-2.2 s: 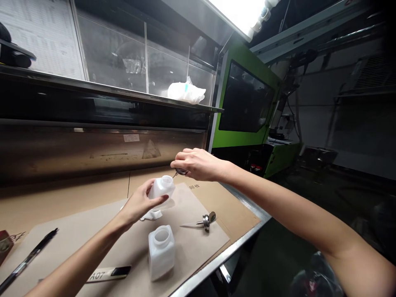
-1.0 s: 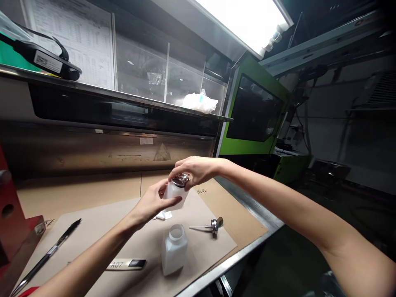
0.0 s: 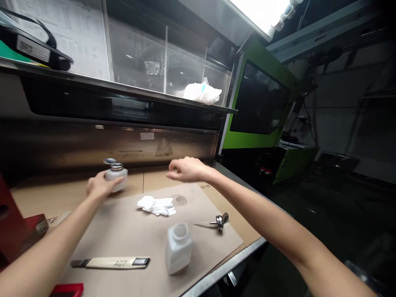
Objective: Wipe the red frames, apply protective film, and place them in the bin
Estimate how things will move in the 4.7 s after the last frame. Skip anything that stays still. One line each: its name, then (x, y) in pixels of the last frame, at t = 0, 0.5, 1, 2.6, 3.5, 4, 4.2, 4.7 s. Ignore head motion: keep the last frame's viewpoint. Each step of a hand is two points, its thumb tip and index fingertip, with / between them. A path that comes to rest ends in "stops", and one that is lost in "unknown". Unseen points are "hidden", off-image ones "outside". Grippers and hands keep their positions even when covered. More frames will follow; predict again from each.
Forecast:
metal pump cap with tube: (219, 223) (220, 222) (221, 205) (181, 232) (179, 229) (182, 230) (184, 232) (181, 230)
right hand: (166, 176)/(172, 174) (222, 236)/(217, 219) (224, 216)/(212, 200) (170, 242)/(187, 230) (185, 239)/(178, 228) (175, 246)/(183, 237) (168, 246)/(183, 237) (191, 238)/(167, 238)

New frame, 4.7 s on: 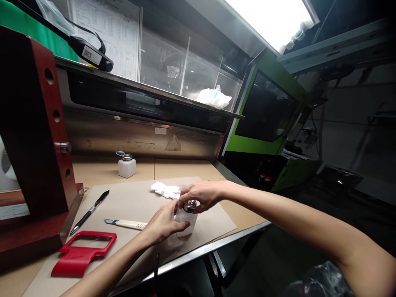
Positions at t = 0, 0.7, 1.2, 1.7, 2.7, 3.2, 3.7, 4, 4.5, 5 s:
white square plastic bottle: (186, 222) (187, 221) (187, 221) (168, 210) (132, 189) (124, 196) (122, 196) (114, 199) stops
metal pump cap with tube: (191, 205) (189, 205) (188, 205) (190, 203) (135, 174) (125, 181) (122, 180) (117, 183) stops
white wiping cloth: (166, 190) (166, 190) (166, 190) (166, 190) (166, 190) (164, 189) (178, 188) (175, 203) (193, 269) (182, 197)
right hand: (198, 211)/(180, 209) (196, 206)/(178, 207) (189, 213)/(187, 206) (188, 213)/(178, 200) (171, 179)/(174, 181) (164, 182)/(166, 183) (174, 170)/(171, 176) (169, 183)/(166, 191) (197, 262)/(199, 266) (182, 182)/(179, 186)

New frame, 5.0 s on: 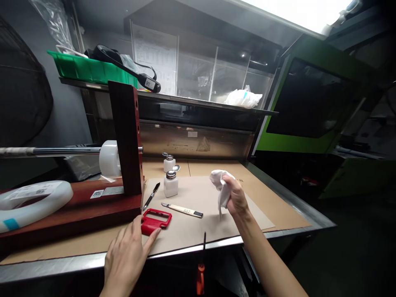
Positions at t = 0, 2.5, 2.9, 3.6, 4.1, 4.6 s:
white wiping cloth: (221, 187) (175, 171) (217, 141) hidden hidden hidden
red plastic frame: (155, 222) (143, 213) (152, 98) hidden hidden hidden
left hand: (153, 226)/(142, 218) (138, 223)/(137, 216) (150, 110)/(143, 111) unknown
right hand: (222, 174)/(218, 178) (179, 177)/(174, 177) (216, 150)/(208, 140) unknown

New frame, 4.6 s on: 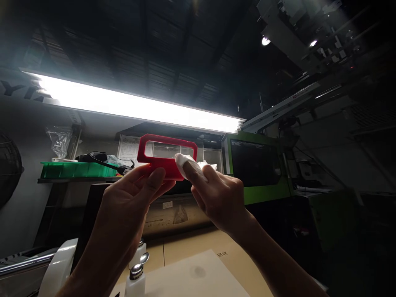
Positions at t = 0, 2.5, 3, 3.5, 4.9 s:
white wiping cloth: (187, 165) (205, 193) (198, 173) (172, 172) (171, 180)
red plastic frame: (167, 156) hidden (167, 172) (169, 174) (163, 179)
right hand: (200, 177)/(181, 158) (208, 180)/(200, 179) (204, 194)/(192, 164) (186, 192)/(171, 167) (187, 196)/(166, 183)

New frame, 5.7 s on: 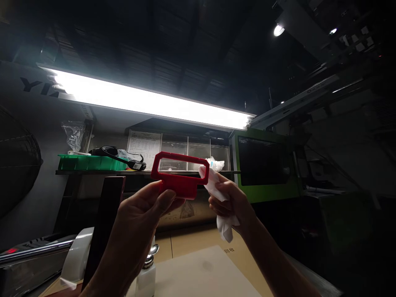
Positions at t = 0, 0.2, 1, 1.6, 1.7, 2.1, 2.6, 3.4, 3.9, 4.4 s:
white wiping cloth: (218, 194) (212, 200) (208, 200) (203, 199) (204, 200) (203, 201) (202, 203) (204, 204) (208, 200) (205, 188)
red plastic frame: (179, 174) (179, 173) (189, 177) (184, 174) (185, 175) (186, 176) (182, 175) (185, 176) (177, 178) (169, 179)
left hand: (178, 187)/(177, 181) (178, 187)/(179, 177) (185, 185)/(186, 180) (179, 186)/(182, 178) (180, 187)/(182, 178) (180, 190)/(182, 179) (172, 190)/(176, 181) (181, 190)/(183, 179) unknown
right hand: (215, 187)/(206, 182) (207, 191)/(196, 183) (201, 188)/(186, 184) (198, 193)/(197, 199) (197, 191)/(193, 197) (194, 193)/(184, 193) (197, 192)/(192, 197) (195, 189)/(186, 188) (205, 189)/(203, 188) (212, 197)/(193, 187)

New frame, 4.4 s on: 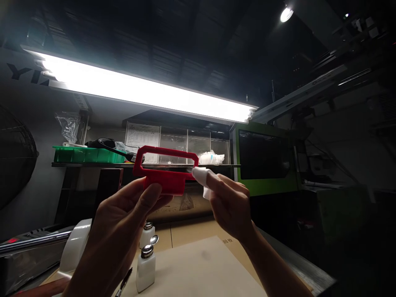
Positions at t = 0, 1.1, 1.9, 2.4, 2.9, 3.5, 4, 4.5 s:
white wiping cloth: (204, 179) outside outside outside outside outside outside outside
red plastic frame: (165, 169) hidden outside outside outside outside outside outside
right hand: (212, 189)/(191, 177) outside (76, 278)/(80, 284) (70, 284)/(77, 285) outside outside outside outside

